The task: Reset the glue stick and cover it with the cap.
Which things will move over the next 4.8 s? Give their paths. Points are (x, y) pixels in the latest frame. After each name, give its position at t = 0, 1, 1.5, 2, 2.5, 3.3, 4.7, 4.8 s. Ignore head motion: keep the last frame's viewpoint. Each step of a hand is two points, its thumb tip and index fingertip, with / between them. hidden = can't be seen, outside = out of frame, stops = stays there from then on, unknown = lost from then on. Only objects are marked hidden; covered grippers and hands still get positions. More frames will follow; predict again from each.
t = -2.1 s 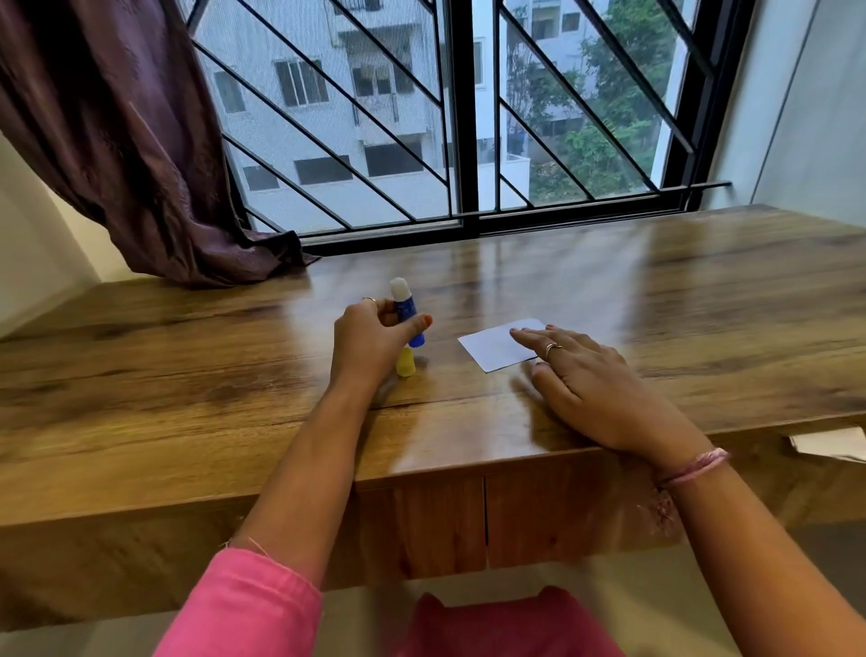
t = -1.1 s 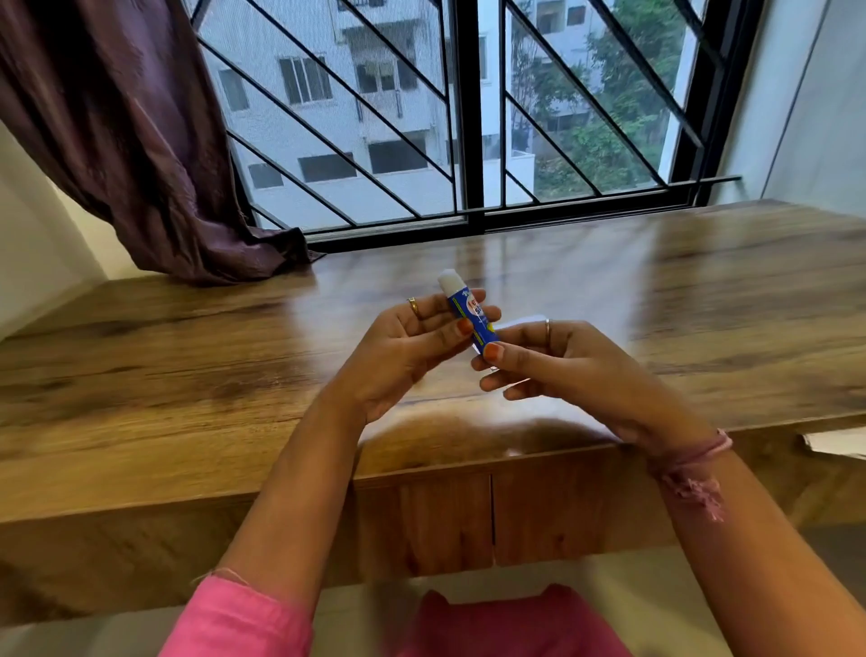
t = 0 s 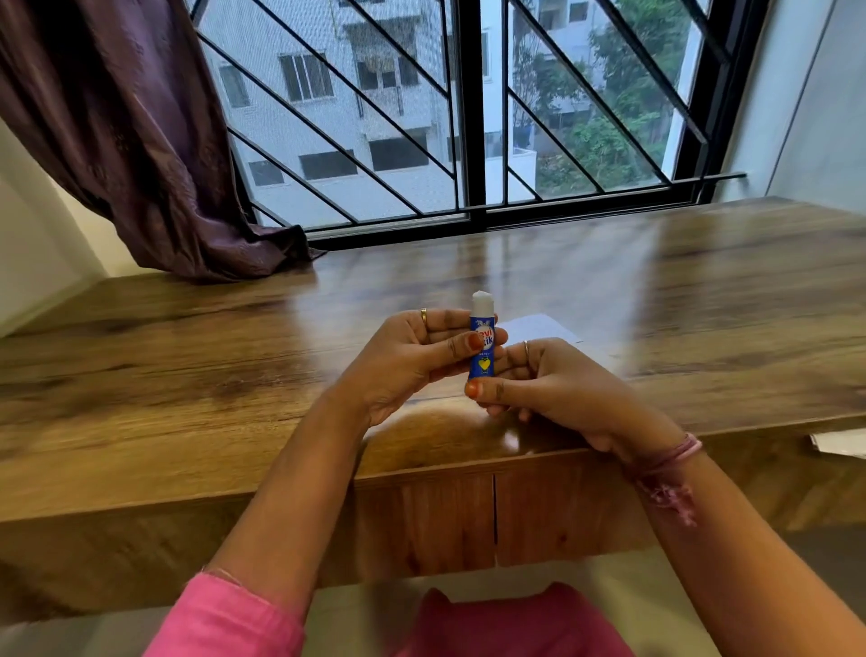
right hand: (467, 387)/(469, 385) (466, 390)/(467, 377) (464, 392)/(463, 376) (462, 388)/(465, 374) (461, 393)/(469, 377) (450, 390)/(488, 377) (460, 387)/(469, 372) (457, 389)/(477, 373)

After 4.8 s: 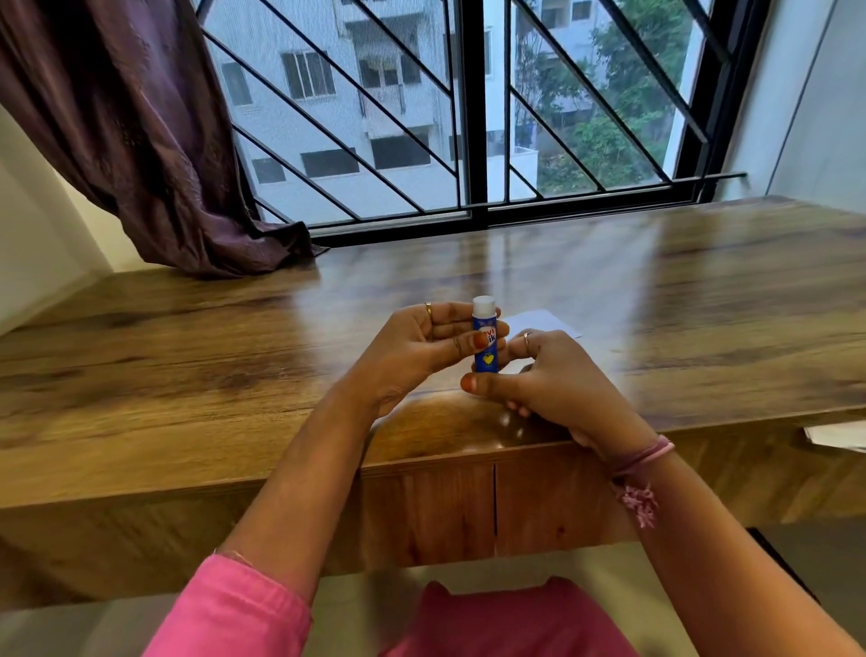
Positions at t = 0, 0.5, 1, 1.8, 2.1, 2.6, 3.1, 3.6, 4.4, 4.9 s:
blue glue stick: (484, 340) (485, 340) (482, 344) (463, 347) (468, 339) (475, 350) (474, 352) (481, 358) (434, 327) (434, 306)
yellow glue stick cap: hidden (416, 353) (411, 341) (448, 303) (460, 296) (474, 304) (473, 307) (484, 313) (430, 294) (433, 276)
left hand: (483, 338)/(496, 311) (432, 284)/(441, 261) (430, 346)/(421, 325) (454, 318)/(453, 297) (468, 342)/(463, 285) (475, 351)/(475, 288) (472, 354)/(477, 317) (482, 374)/(484, 337) (447, 343)/(432, 315) (448, 337)/(433, 316)
right hand: (459, 381)/(479, 366) (460, 379)/(483, 378) (461, 377)/(478, 373) (452, 379)/(477, 387) (448, 387)/(473, 372) (466, 403)/(474, 265) (469, 399)/(466, 281) (476, 404)/(480, 301) (516, 369)/(531, 331) (524, 351)/(521, 342)

